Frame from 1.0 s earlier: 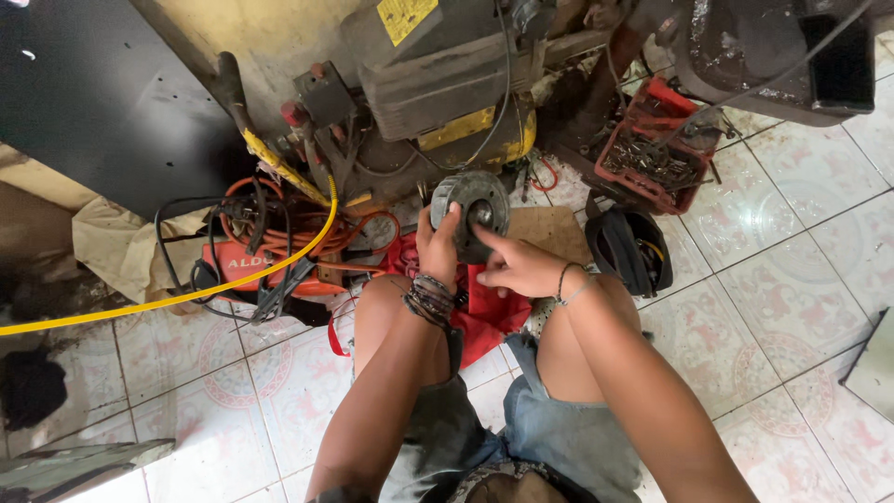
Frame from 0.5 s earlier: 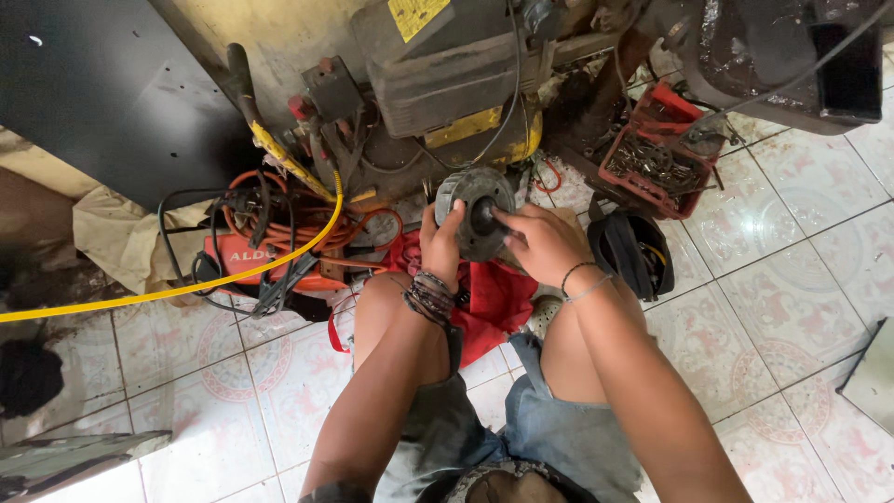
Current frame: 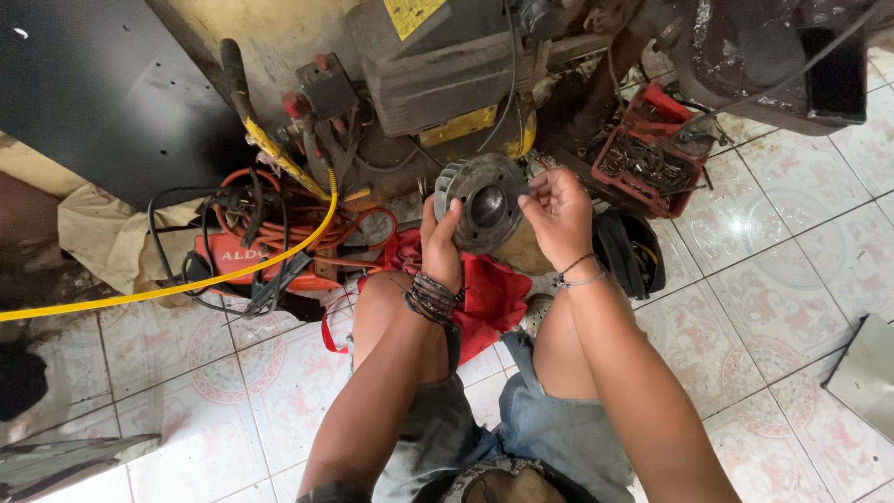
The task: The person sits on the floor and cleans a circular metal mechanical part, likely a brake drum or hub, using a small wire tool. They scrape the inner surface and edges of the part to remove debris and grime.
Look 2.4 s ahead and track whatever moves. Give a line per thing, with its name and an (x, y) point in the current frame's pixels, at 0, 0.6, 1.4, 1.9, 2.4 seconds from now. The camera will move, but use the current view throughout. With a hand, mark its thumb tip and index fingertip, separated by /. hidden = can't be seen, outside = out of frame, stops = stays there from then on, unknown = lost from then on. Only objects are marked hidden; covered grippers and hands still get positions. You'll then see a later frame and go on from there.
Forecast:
small wire scraping tool: (531, 193) (510, 202) (511, 203) (508, 204) (503, 216)
left hand: (456, 196)/(452, 186) (466, 200)/(456, 193) (489, 206)/(467, 195) (485, 207)/(465, 197) (482, 209)/(464, 205)
right hand: (522, 198)/(530, 183) (497, 204)/(506, 200) (497, 206)/(510, 203) (498, 207)/(505, 205) (492, 222)/(500, 217)

